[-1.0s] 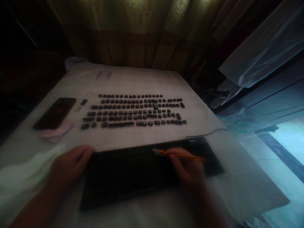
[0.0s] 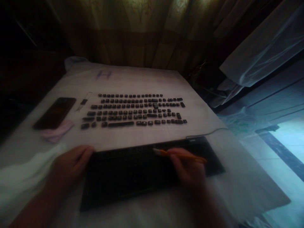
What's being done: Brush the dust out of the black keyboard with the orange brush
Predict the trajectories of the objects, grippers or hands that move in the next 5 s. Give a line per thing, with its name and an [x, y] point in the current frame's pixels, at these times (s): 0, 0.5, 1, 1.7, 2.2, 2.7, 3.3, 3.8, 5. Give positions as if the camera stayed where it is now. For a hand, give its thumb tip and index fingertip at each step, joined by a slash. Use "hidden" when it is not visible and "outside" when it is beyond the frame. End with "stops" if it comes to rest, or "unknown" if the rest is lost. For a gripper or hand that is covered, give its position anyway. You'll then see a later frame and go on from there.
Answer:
orange-handled brush: [179, 156] [175, 156] [181, 155] [175, 158] [201, 151] [192, 158] [185, 159] [184, 161] [188, 159]
right hand: [173, 154]/[167, 153] [171, 156]/[164, 155] [175, 154]/[169, 152] [170, 157]/[164, 157] [192, 147]/[188, 147] [188, 156]/[183, 154] [181, 157]/[177, 156] [182, 157]/[177, 159] [185, 155]/[180, 155]

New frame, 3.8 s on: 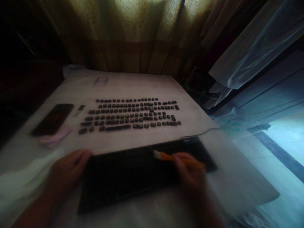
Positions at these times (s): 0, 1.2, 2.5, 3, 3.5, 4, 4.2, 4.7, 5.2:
orange-handled brush: [178, 160] [182, 158] [184, 157] [178, 159] stops
right hand: [176, 156]/[172, 158] [178, 154]/[174, 155] [181, 152]/[177, 154] [174, 155]/[169, 159] [173, 157]/[169, 157] [176, 155]/[170, 156] [173, 155]/[168, 157] stops

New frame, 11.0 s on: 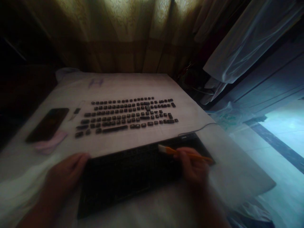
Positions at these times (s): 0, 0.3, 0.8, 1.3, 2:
orange-handled brush: [185, 155] [183, 155] [179, 155] [188, 153] [187, 152]
right hand: [181, 152]/[176, 151] [179, 151]/[174, 153] [174, 153]/[170, 154] [184, 151]/[179, 150] [184, 147]/[179, 150]

